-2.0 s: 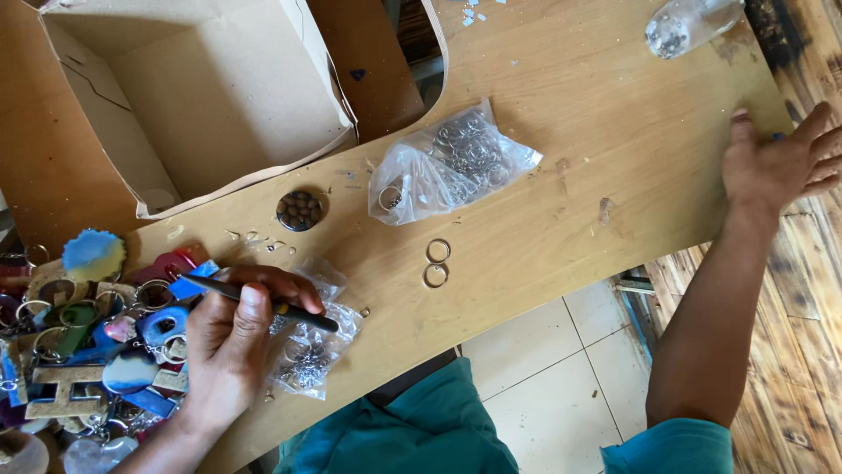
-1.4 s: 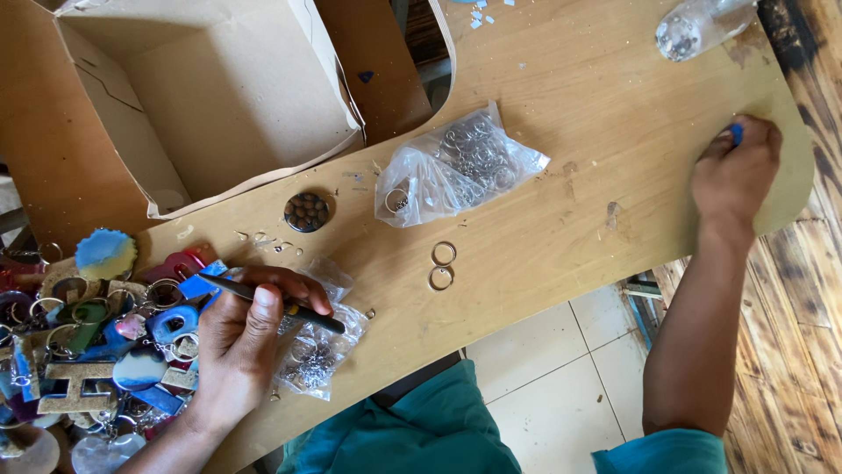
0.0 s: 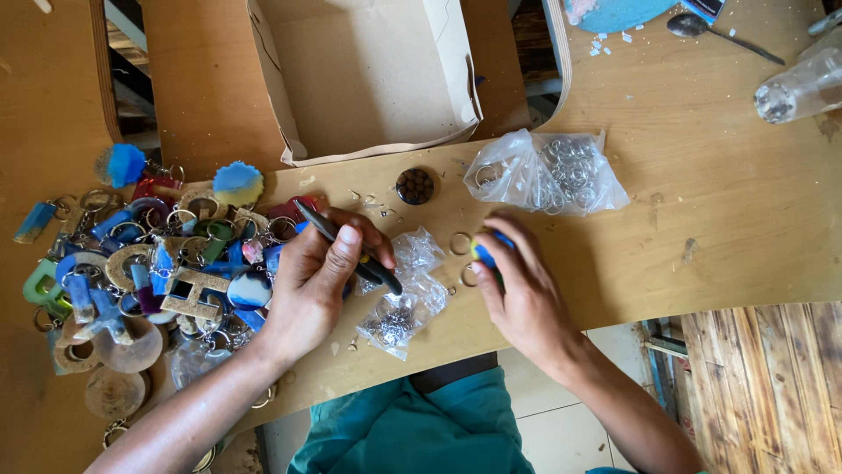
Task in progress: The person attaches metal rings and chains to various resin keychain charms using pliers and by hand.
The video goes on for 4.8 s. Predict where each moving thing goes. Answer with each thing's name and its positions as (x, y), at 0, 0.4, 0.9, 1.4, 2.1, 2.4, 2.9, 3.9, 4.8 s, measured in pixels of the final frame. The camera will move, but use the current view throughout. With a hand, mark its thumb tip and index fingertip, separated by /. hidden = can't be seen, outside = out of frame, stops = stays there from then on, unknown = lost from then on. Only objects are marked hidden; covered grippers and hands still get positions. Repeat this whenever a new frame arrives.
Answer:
needle-nose pliers with black and yellow handles: (349, 248) (348, 241) (410, 171) (469, 126) (583, 81) (597, 71) (602, 78) (467, 139) (552, 97)
green resin letter charm: hidden (480, 265) (480, 265) (480, 265) (480, 265) (488, 260) (469, 246) (406, 197) (425, 161)
blue resin letter S charm: (493, 246) (462, 236) stops
yellow round resin charm: (479, 246) (458, 244) stops
left hand: (357, 225)/(384, 240) (359, 215)/(384, 232) (431, 169)/(452, 128) (431, 156)/(446, 143) (481, 249)/(466, 250) (461, 268)/(473, 263) (476, 260)/(468, 247) (409, 181)/(406, 180) (430, 152)/(432, 145)
right hand: (476, 264)/(475, 236) (448, 228)/(431, 212) (422, 232)/(395, 165) (454, 163)/(444, 178) (534, 140)/(496, 118) (548, 130)/(512, 109) (544, 141)/(516, 130) (416, 217)/(421, 184) (483, 135)/(480, 119)

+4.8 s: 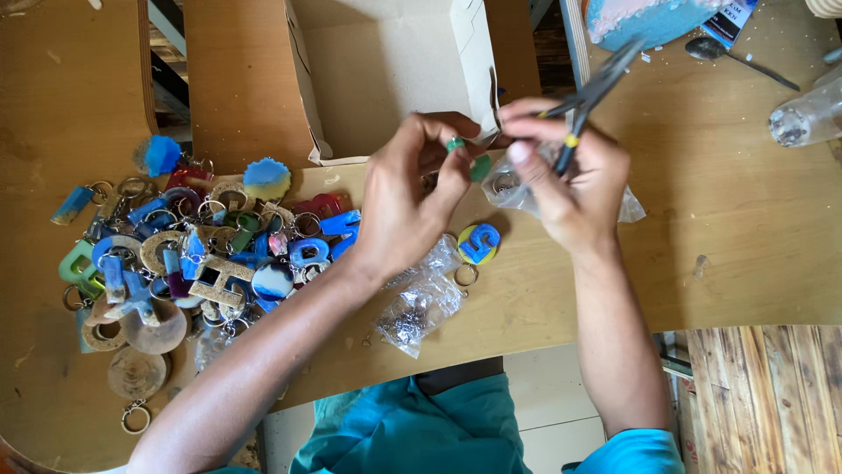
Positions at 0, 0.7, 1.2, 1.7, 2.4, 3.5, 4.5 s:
needle-nose pliers with black and yellow handles: (579, 108) (615, 76) (611, 77) (610, 78) (493, 141) (487, 140) (450, 178)
green resin letter charm: (470, 158) (515, 158) (511, 156) (485, 158) (404, 165) hidden hidden
metal key ring with chain: hidden hidden hidden (503, 175) (463, 169) (406, 175) (412, 210)
left hand: (459, 155)/(461, 149) (502, 185)/(517, 182) (483, 185)/(502, 180) (500, 160)/(502, 158) (453, 152)/(461, 143) (389, 157)/(392, 158) (409, 218)/(411, 199)
right hand: (511, 141)/(507, 126) (567, 93)/(559, 95) (564, 94)/(556, 98) (560, 97)/(553, 100) (451, 200)/(451, 176) (440, 193)/(445, 184) (424, 216)/(425, 207)

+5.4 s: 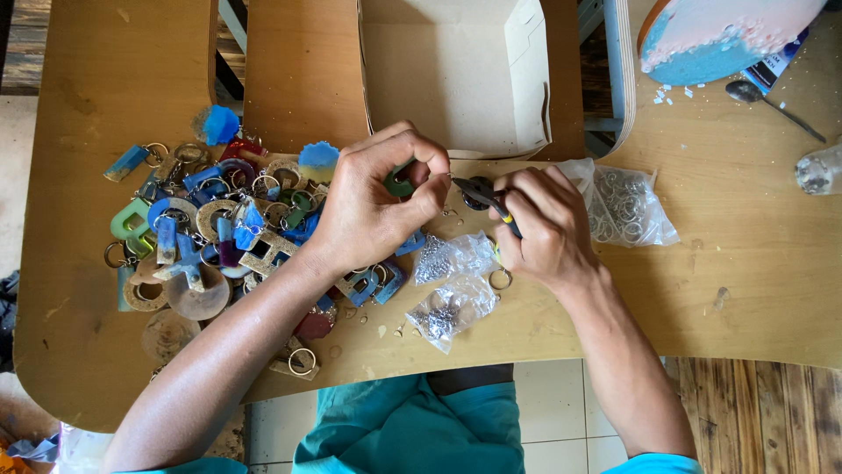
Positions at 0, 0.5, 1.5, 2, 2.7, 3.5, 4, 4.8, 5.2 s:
green resin letter charm: (399, 182) (397, 181) (396, 181) (398, 187) (433, 156) (451, 172) (452, 178) (441, 170) (448, 180)
metal key ring with chain: (445, 179) (443, 183) (443, 184) (440, 189) (444, 193) (447, 191) (448, 196) (454, 182) (458, 172)
left hand: (448, 178)/(446, 182) (443, 176)/(441, 179) (445, 178)/(442, 182) (440, 181)/(439, 188) (419, 183)/(458, 110) (436, 174)/(459, 161) (437, 170)/(454, 160) (448, 170)/(436, 163) (456, 194)/(449, 163)
right hand: (508, 205)/(495, 216) (504, 209)/(497, 217) (509, 205)/(506, 217) (521, 205)/(510, 215) (515, 198)/(518, 210) (511, 200)/(517, 212) (508, 203)/(510, 209) (516, 210)/(506, 222) (518, 211)/(509, 221)

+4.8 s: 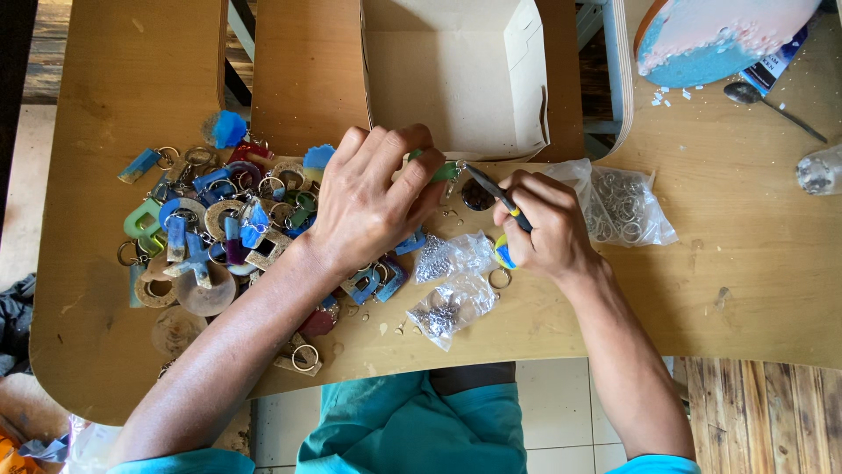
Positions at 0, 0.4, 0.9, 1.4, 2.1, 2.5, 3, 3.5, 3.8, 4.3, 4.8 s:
needle-nose pliers with black and yellow handles: (500, 196) (498, 197) (496, 201) (496, 220) (515, 221) (526, 212) (528, 182) (495, 206) (496, 208) (495, 214) (496, 219)
green resin letter charm: (437, 167) (446, 178) (451, 196) (434, 187) (439, 186) (442, 189) (453, 192) (459, 198) (462, 203) (466, 206) (466, 219)
blue resin letter S charm: (504, 252) (504, 252) (504, 252) (510, 253) (520, 233) (527, 222) hidden hidden hidden hidden hidden
metal key ring with chain: (451, 180) (454, 169) (444, 177) (428, 164) (433, 164) (438, 168) (452, 175) (459, 182) (462, 184) (462, 190) (465, 199)
left hand: (444, 167)/(432, 161) (451, 190)/(445, 160) (445, 178)/(444, 177) (423, 165)/(423, 169) (429, 164)/(429, 168) (432, 168)/(432, 172) (448, 177)/(449, 177) (455, 180)/(456, 181) (460, 188)/(461, 189) (462, 191)/(462, 192) (467, 204)/(465, 203)
right hand: (513, 207)/(503, 219) (515, 208)/(506, 218) (514, 200)/(511, 215) (510, 236)/(496, 235) (525, 238)/(518, 224) (536, 224)/(529, 217) (511, 201)/(496, 169) (490, 217)/(485, 202) (489, 221)/(494, 210) (488, 233)/(494, 222) (491, 223)/(487, 214)

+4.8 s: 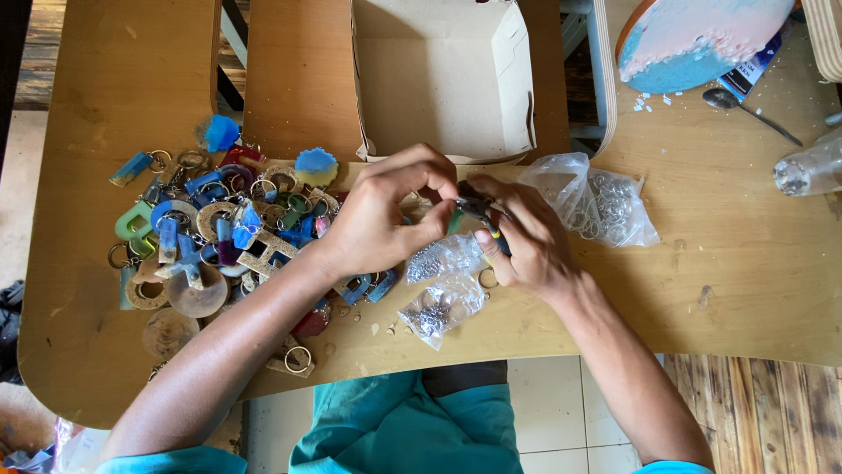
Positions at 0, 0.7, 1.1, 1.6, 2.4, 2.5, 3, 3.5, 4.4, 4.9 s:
needle-nose pliers with black and yellow handles: (484, 220) (484, 222) (482, 222) (481, 223) (486, 219) (489, 218) (512, 214) (617, 166) (672, 135) (665, 132)
green resin letter charm: (455, 220) (448, 238) (447, 238) (452, 220) (445, 215) (434, 216) (327, 214) (307, 236) stops
metal key ring with chain: (454, 200) (451, 210) (451, 209) (450, 199) (443, 202) (432, 202) (340, 194) hidden hidden (319, 220)
left hand: (456, 205)/(454, 204) (450, 215)/(450, 217) (450, 214)/(449, 215) (452, 210)/(447, 209) (437, 211)/(433, 206) (418, 213)/(414, 205) (319, 193)/(304, 201) (313, 227)/(290, 219) (429, 213)/(452, 198) (551, 187)/(559, 191)
right hand: (480, 224)/(475, 215) (483, 222)/(471, 204) (480, 226)/(480, 217) (482, 226)/(482, 221) (484, 227)/(482, 220) (487, 229)/(478, 216) (500, 221)/(487, 207) (572, 175)/(577, 159) (614, 163)/(624, 140) (620, 165)/(624, 141)

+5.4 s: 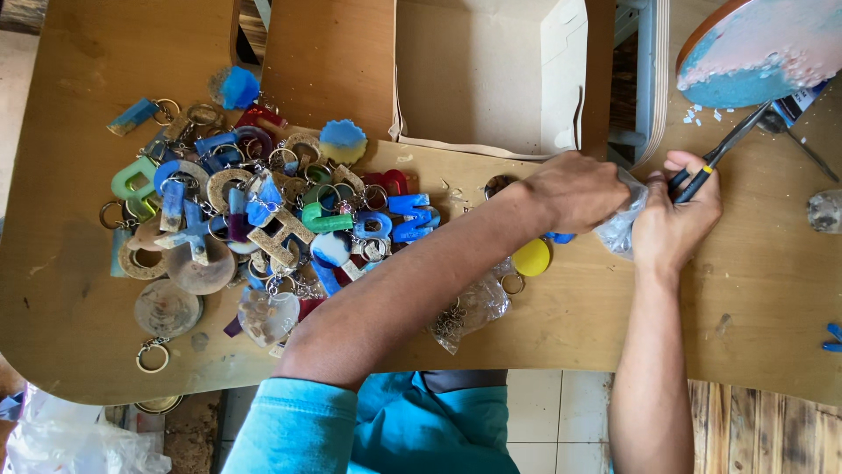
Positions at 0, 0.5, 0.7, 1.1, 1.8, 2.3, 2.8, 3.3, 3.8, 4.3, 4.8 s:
needle-nose pliers with black and yellow handles: (717, 154) (720, 155) (721, 155) (719, 154) (681, 154) (503, 174) (511, 178) (515, 176) (566, 159) (528, 184) (538, 179)
metal key ring with chain: hidden hidden hidden hidden (497, 208) (487, 220) (499, 224) (501, 230) (484, 218) (471, 214) (491, 216)
left hand: (594, 203)/(595, 212) (623, 195)/(620, 206) (608, 199)/(612, 209) (598, 209)/(599, 217) (476, 223)/(470, 224) (458, 233)/(444, 238) (465, 239)/(460, 246) (471, 244)/(467, 248) (433, 237)/(438, 242) (485, 223)/(480, 206) (485, 218)/(485, 201)
right hand: (662, 179)/(671, 156) (664, 177)/(673, 156) (664, 178)/(673, 157) (662, 179)/(672, 156) (619, 165)/(632, 143) (476, 244)/(528, 254) (479, 242)/(516, 257) (481, 240)/(515, 254) (515, 223)/(518, 208) (492, 218)/(500, 210) (499, 215)/(502, 208)

